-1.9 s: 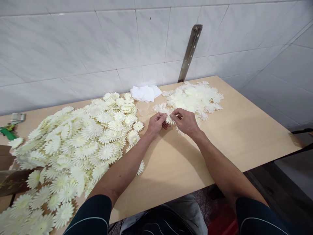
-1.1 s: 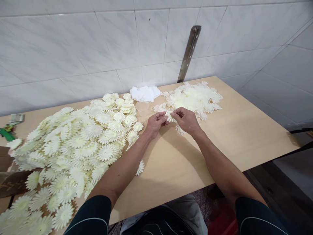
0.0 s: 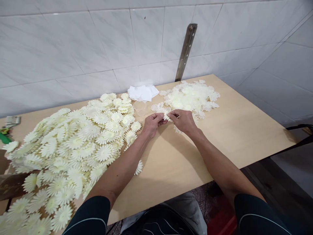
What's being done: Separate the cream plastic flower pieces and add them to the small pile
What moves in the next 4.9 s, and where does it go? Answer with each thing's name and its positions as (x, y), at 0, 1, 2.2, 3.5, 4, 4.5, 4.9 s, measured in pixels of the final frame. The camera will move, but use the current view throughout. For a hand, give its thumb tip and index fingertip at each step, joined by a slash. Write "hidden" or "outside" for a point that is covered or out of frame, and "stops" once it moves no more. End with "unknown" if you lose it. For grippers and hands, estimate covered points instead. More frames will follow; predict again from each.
thin cream flower piece: hidden hidden (171, 113) (165, 115) (168, 114) hidden hidden
left hand: (168, 112)/(164, 116) (167, 111)/(162, 115) (160, 118)/(162, 110) (164, 113)/(164, 118) (164, 114)/(163, 111) (165, 112)/(160, 113) (164, 111)/(163, 115)
right hand: (168, 115)/(166, 118) (168, 115)/(167, 117) (170, 109)/(177, 112) (163, 112)/(167, 115) (169, 109)/(178, 118) (166, 114)/(166, 115) (165, 115)/(164, 116)

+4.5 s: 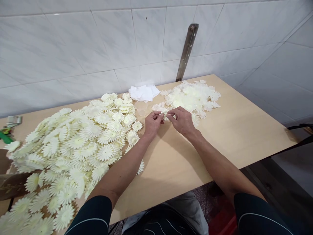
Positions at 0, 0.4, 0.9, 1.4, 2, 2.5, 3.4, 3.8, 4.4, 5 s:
stack of cream plastic flower pieces: (165, 117) (165, 117) (167, 117) (166, 116) (166, 117) (166, 116) (166, 118) (171, 127) (167, 128) (167, 128)
thin cream flower piece: hidden hidden hidden hidden hidden hidden (175, 110) (166, 117) (169, 114) (171, 115)
left hand: (167, 112)/(162, 113) (166, 111)/(164, 115) (169, 114)/(165, 113) (166, 111)/(164, 113) (167, 111)/(164, 114) (167, 111)/(164, 115) (165, 115)/(165, 112) (168, 114)/(166, 118) stops
right hand: (167, 114)/(167, 115) (167, 115)/(165, 116) (170, 115)/(170, 116) (167, 115)/(168, 116) (167, 115)/(166, 117) (169, 116)/(167, 119) (174, 104)/(178, 112) (169, 114)/(168, 116) (169, 106)/(174, 115) (171, 110)/(181, 117)

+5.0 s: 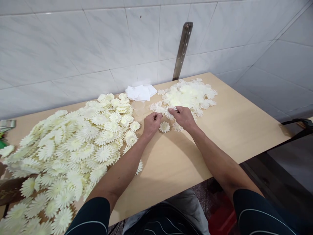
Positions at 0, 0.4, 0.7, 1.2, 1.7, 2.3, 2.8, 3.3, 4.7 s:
stack of cream plastic flower pieces: (164, 127) (167, 125) (166, 125) (162, 121) (161, 120) (163, 116) (162, 116) (167, 123) (162, 117)
thin cream flower piece: hidden hidden hidden hidden hidden hidden (173, 109) (165, 113) hidden
left hand: (161, 113)/(162, 118) (168, 128)/(167, 124) (166, 119)/(163, 121) (163, 111)/(158, 117) (160, 112)/(160, 114) (164, 114)/(162, 112) (159, 115)/(161, 111) (165, 121)/(167, 120) (163, 113)/(161, 112)
right hand: (168, 109)/(178, 115) (170, 106)/(176, 114) (179, 102)/(181, 100) (164, 117)/(162, 118) (163, 117)/(162, 120) (168, 114)/(167, 116) (173, 108)/(178, 110) (167, 113)/(169, 112) (164, 115)/(164, 118)

